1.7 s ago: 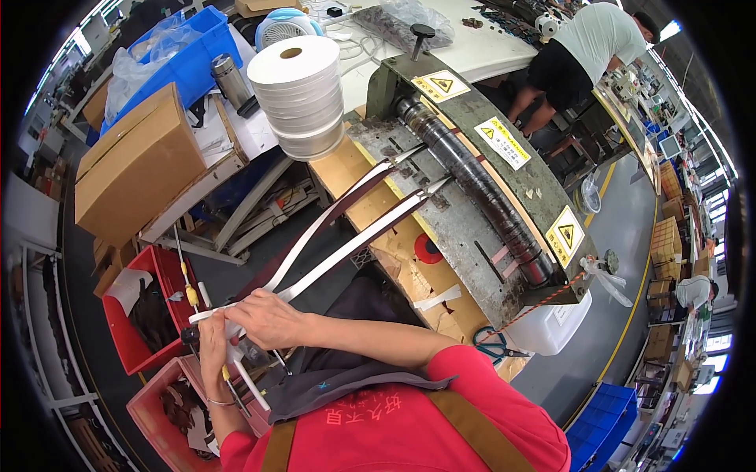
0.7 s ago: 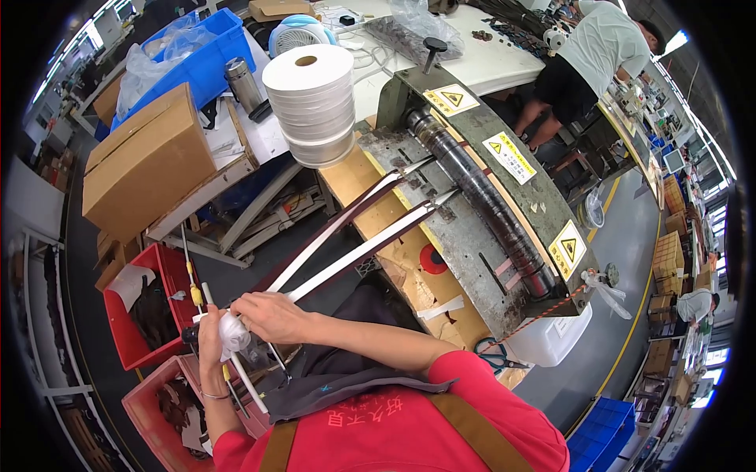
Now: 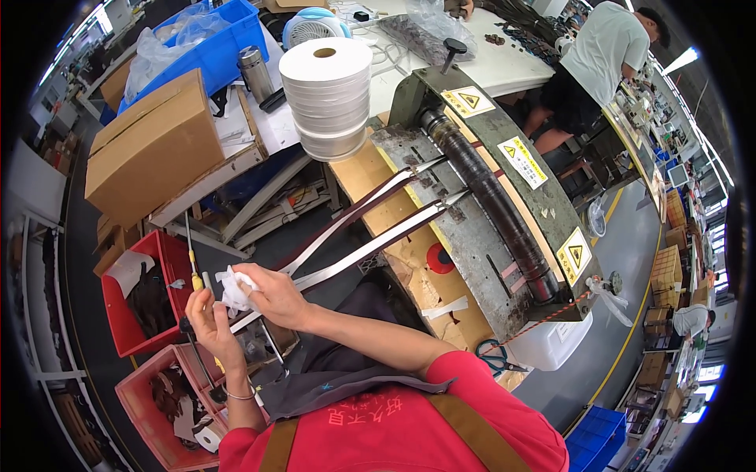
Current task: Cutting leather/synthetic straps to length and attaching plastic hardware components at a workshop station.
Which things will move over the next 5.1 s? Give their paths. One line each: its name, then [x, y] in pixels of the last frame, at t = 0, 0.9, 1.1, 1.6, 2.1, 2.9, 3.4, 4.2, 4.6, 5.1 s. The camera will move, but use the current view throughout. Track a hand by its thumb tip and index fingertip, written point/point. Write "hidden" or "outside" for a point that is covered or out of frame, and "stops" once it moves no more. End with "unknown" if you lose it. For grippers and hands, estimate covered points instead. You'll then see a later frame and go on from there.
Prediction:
ball of white backing strip: [236, 289] [247, 342] [185, 301] [191, 299] [180, 302] [240, 327] [221, 293] [242, 335] [174, 307] [175, 300]
left hand: [213, 305]/[210, 289] [234, 337]/[233, 329] [185, 312]/[177, 295] [193, 312]/[181, 294] [177, 313]/[172, 295] [228, 326]/[231, 315] [213, 302]/[210, 288] [229, 332]/[234, 321] [174, 316]/[180, 287] [172, 315]/[176, 292]
right hand: [241, 289]/[235, 270] [245, 315]/[248, 307] [256, 323]/[255, 316] [252, 328]/[246, 323] [249, 327]/[238, 320] [249, 319]/[239, 312] [259, 311]/[245, 306] [253, 306]/[248, 302] [256, 308]/[239, 287] [323, 341]/[315, 327]

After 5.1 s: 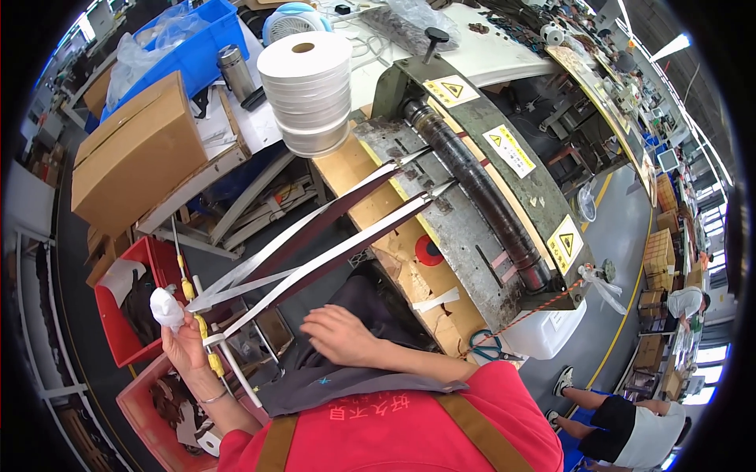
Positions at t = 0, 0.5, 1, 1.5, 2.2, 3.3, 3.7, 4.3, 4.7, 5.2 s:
ball of white backing strip: [167, 308] [159, 318] [168, 314] [231, 336] [236, 312] [219, 336] [211, 308] [180, 309] [177, 315] [165, 316]
left hand: [164, 324]/[167, 300] [161, 333]/[155, 312] [164, 328]/[156, 308] [209, 334]/[210, 311] [220, 307]/[220, 296] [210, 331]/[214, 313] [207, 314]/[210, 299] [183, 323]/[175, 287] [178, 326]/[173, 294] [170, 334]/[168, 300]
right hand: [315, 341]/[306, 327] [349, 337]/[344, 326] [291, 320]/[275, 279] [255, 290]/[237, 283] [245, 297]/[236, 293] [240, 310]/[223, 302] [236, 315]/[228, 310] [242, 309]/[237, 302] [242, 305]/[221, 277] [239, 317]/[215, 283]

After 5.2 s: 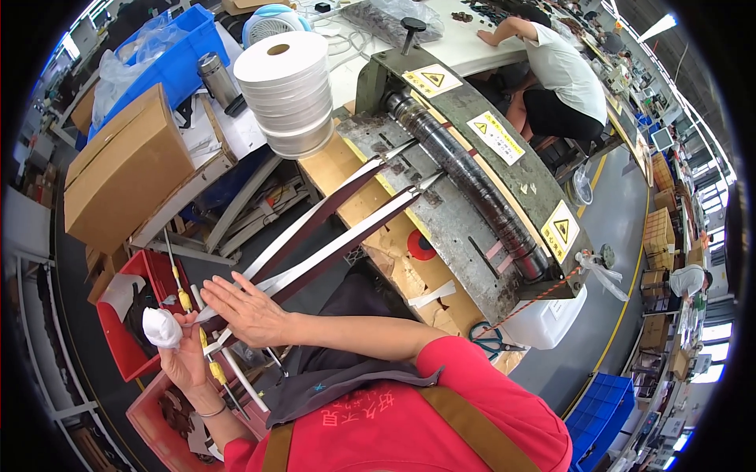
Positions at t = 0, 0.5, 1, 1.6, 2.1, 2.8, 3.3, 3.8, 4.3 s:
ball of white backing strip: [162, 327] [156, 327] [153, 317] [167, 321] [193, 329] [206, 330] [218, 336] [212, 317] [235, 313]
left hand: [167, 344]/[164, 311] [163, 345]/[161, 312] [161, 336]/[156, 310] [165, 329]/[167, 307] [186, 331]/[193, 310] [192, 329]/[201, 307] [202, 332]/[210, 312] [208, 313]/[220, 287] [215, 313]/[233, 290]

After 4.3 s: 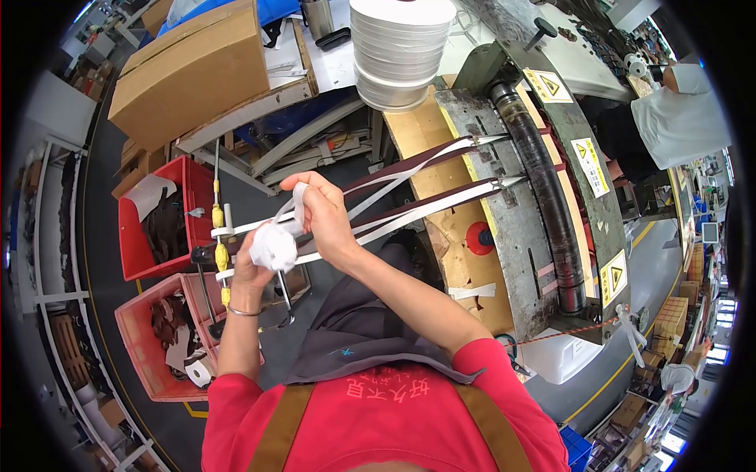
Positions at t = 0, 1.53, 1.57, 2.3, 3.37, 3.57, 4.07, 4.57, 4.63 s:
ball of white backing strip: [273, 247] [214, 219] [194, 201] [266, 270] [230, 216] [260, 263] [211, 213] [195, 212] [194, 212]
left hand: [251, 240]/[277, 222] [206, 231]/[218, 207] [184, 211]/[196, 184] [248, 257]/[262, 240] [218, 224]/[218, 204] [244, 259]/[256, 242] [192, 223]/[207, 197] [181, 223]/[189, 196] [182, 222]/[191, 196]
right hand: [301, 192]/[286, 188] [289, 233]/[279, 228] [292, 234]/[282, 228] [286, 234]/[274, 228] [280, 241]/[261, 227] [277, 236]/[256, 227] [280, 239]/[258, 216] [283, 245]/[260, 215] [283, 245]/[260, 215]

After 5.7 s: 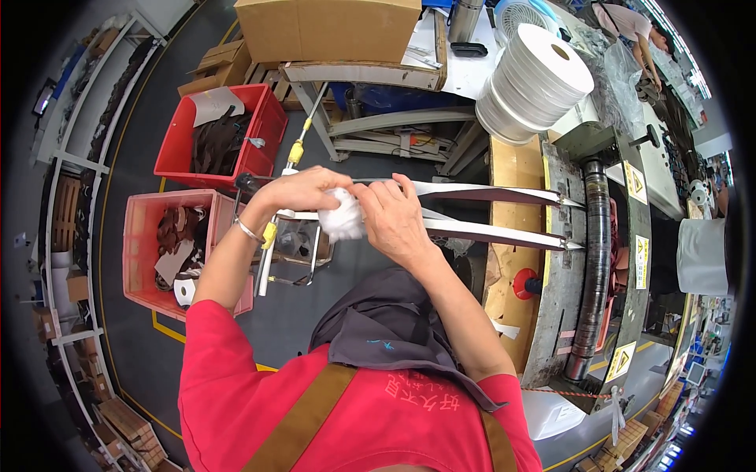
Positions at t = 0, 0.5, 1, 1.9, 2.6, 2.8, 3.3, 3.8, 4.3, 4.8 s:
ball of white backing strip: [341, 215] [344, 186] [307, 115] [287, 132] [299, 148] [308, 155] [345, 179] [309, 212] [308, 170] [319, 165]
left hand: [334, 207]/[352, 198] [331, 180]/[344, 165] [285, 122]/[301, 107] [262, 134]/[292, 122] [269, 145]/[301, 132] [286, 147]/[309, 130] [335, 175]/[342, 159] [294, 210]/[306, 197] [299, 157]/[315, 147] [303, 162]/[313, 150]
right hand: [368, 203]/[358, 188] [367, 206]/[355, 186] [365, 209]/[360, 179] [368, 205]/[364, 172] [356, 193]/[349, 167] [353, 193]/[353, 182] [353, 203]/[358, 199] [348, 201]/[348, 194] [364, 202]/[361, 198] [356, 206]/[349, 196]

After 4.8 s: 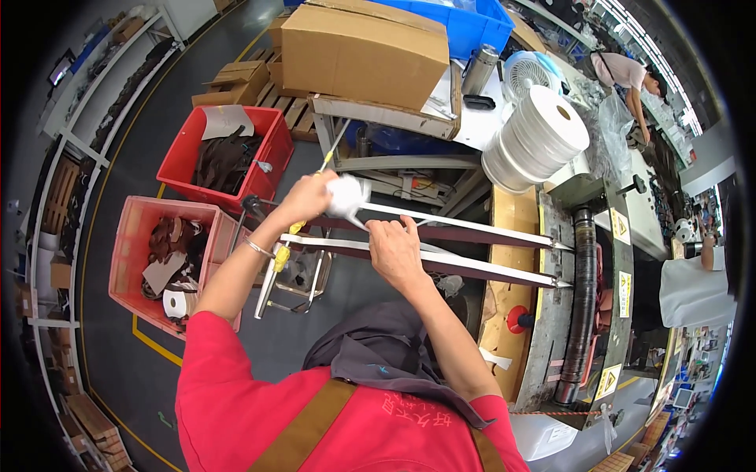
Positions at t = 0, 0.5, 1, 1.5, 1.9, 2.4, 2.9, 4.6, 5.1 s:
ball of white backing strip: [345, 196] [346, 167] [307, 196] [242, 228] [247, 206] [230, 167] [245, 200] [244, 185] [261, 191]
teal-handled scissors: hidden hidden hidden hidden hidden hidden hidden outside [440, 333]
left hand: [330, 190]/[340, 180] [335, 179]/[347, 170] [303, 194]/[323, 192] [222, 218]/[251, 214] [230, 199]/[253, 194] [223, 169]/[239, 159] [238, 191]/[244, 189] [232, 168]/[250, 169] [257, 170]/[270, 175]
right hand: [377, 237]/[372, 228] [366, 219]/[365, 211] [354, 206]/[353, 198] [399, 220]/[409, 220] [452, 229]/[457, 233] [382, 261]/[390, 247] [448, 255]/[450, 257] outside [450, 321]/[453, 306]

